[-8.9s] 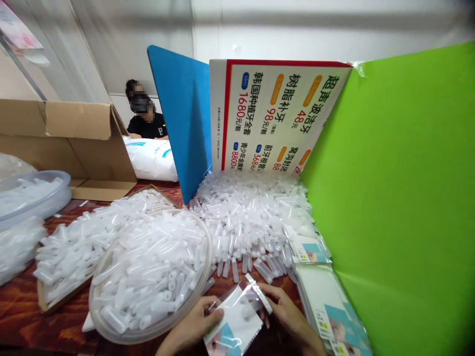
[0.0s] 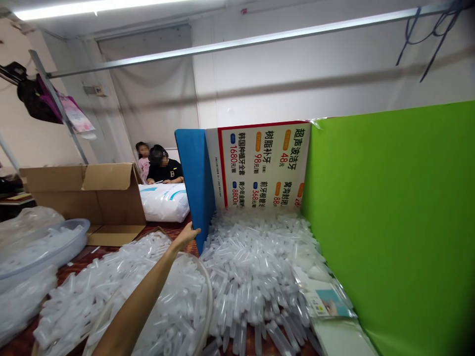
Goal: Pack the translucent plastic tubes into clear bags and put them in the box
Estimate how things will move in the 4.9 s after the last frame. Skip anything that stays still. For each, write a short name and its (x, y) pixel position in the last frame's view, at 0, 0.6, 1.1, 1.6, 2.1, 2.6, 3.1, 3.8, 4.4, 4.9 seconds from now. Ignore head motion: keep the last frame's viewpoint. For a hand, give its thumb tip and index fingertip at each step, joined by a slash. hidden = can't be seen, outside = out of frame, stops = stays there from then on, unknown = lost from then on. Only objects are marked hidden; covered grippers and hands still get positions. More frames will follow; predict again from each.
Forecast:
blue divider board: (195, 183) (193, 173) stops
translucent plastic tube: hidden hidden hidden (278, 337) (272, 350) hidden hidden hidden hidden hidden
left hand: (203, 224)/(203, 224) (211, 344)/(220, 304) outside/(243, 341) outside outside outside outside outside outside outside

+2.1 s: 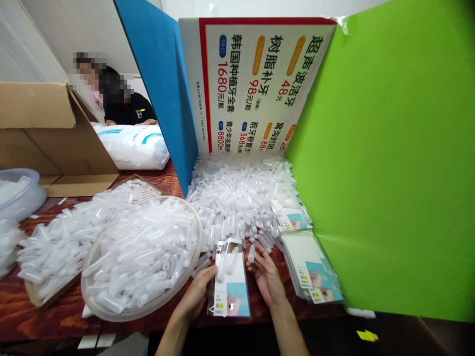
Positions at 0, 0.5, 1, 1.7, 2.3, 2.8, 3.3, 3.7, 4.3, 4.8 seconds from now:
clear bag with printed card: (230, 282) (221, 298) (180, 336) (217, 348) (247, 319) (229, 326) (229, 316) (253, 311) hidden hidden
translucent plastic tube: hidden (262, 265) (262, 265) (262, 265) (280, 283) hidden hidden hidden hidden hidden
left hand: (220, 265)/(228, 269) (212, 280)/(222, 286) (189, 333)/(198, 301) (229, 338)/(232, 305) (253, 301)/(252, 287) (231, 288)/(235, 293) (232, 277)/(230, 286) (242, 274)/(241, 282) (291, 265)/(284, 273) (296, 256)/(286, 271)
right hand: (253, 252)/(254, 245) (233, 264)/(228, 261) (188, 306)/(189, 310) (263, 250)/(260, 249) (295, 274)/(297, 274) (243, 269)/(245, 271) (258, 267)/(234, 279) (274, 306)/(272, 305) (433, 347)/(428, 343) (362, 312)/(356, 314)

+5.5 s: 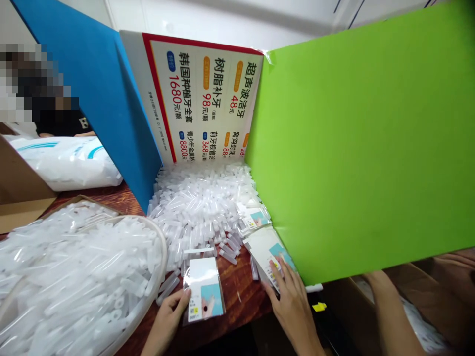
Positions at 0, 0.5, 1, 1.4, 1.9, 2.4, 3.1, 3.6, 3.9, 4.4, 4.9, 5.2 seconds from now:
clear bag with printed card: (203, 287) (191, 296) (190, 315) (198, 352) (187, 342) (185, 341) outside outside (188, 349) (187, 347) (187, 342) (224, 321)
translucent plastic tube: (255, 269) (255, 269) (242, 289) (217, 292) hidden hidden hidden hidden hidden hidden hidden hidden
left hand: (194, 290)/(200, 302) (183, 305)/(189, 305) (181, 317)/(175, 332) (190, 340)/(184, 348) (184, 319)/(187, 329) (181, 314)/(188, 321) outside/(159, 330) (166, 352)/(173, 323) (179, 312)/(189, 316) (181, 309)/(191, 313) (181, 307)/(188, 307) (189, 297)/(191, 285)
right hand: (266, 281)/(270, 261) (263, 284)/(270, 267) (237, 291)/(243, 297) (218, 286)/(221, 276) (208, 270)/(208, 265) (208, 290)/(205, 288) (121, 299)/(112, 291) (187, 272)/(198, 265) (206, 279)/(215, 280) (209, 282)/(201, 305) (219, 273)/(194, 308) (237, 296)/(240, 299)

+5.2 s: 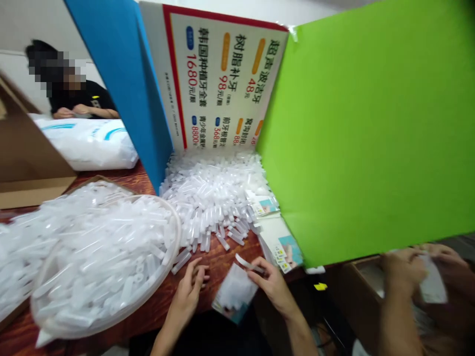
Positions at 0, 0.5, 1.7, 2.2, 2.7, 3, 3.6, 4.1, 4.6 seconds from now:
clear bag with printed card: hidden hidden (219, 255) (204, 287) (206, 314) (202, 300) (194, 312) (175, 324) (170, 326)
translucent plastic tube: hidden hidden hidden hidden hidden (221, 242) (207, 264) hidden hidden
left hand: (204, 270)/(204, 261) (199, 268)/(199, 261) (208, 263)/(213, 257) (197, 275)/(198, 281) (203, 298)/(206, 296) (198, 287)/(201, 280) (188, 313)/(189, 293) (172, 323)/(180, 295) (170, 325)/(169, 284)
right hand: (248, 272)/(251, 275) (380, 292)/(381, 295) (217, 285)/(218, 280) (238, 245)/(234, 241) (214, 281)/(218, 282) (221, 243)/(220, 239) (207, 259)/(212, 249) (184, 288)/(189, 294) (127, 304)/(114, 310)

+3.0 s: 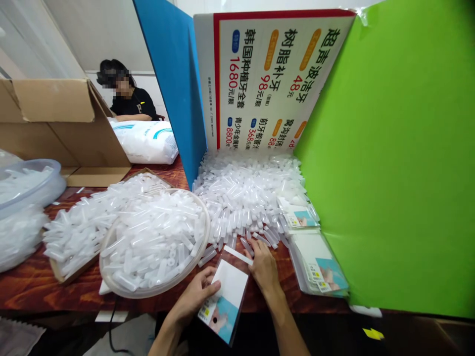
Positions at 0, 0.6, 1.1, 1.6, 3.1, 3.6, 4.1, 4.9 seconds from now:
clear bag with printed card: (224, 298) (215, 307) (199, 312) (193, 312) (233, 283) (262, 282) hidden hidden
translucent plastic tube: (246, 245) (230, 264) hidden hidden hidden hidden hidden hidden
left hand: (221, 284)/(223, 278) (211, 306)/(212, 287) (196, 310)/(203, 287) (193, 312)/(194, 274) (230, 260)/(233, 266) (230, 261)/(237, 264) (228, 262)/(234, 265) (232, 262)/(239, 261)
right hand: (247, 247)/(245, 242) (231, 260)/(236, 250) (209, 282)/(213, 288) (161, 281)/(151, 283) (246, 261)/(236, 257) (272, 281)/(267, 279) (435, 340)/(429, 339) (248, 292)/(238, 284)

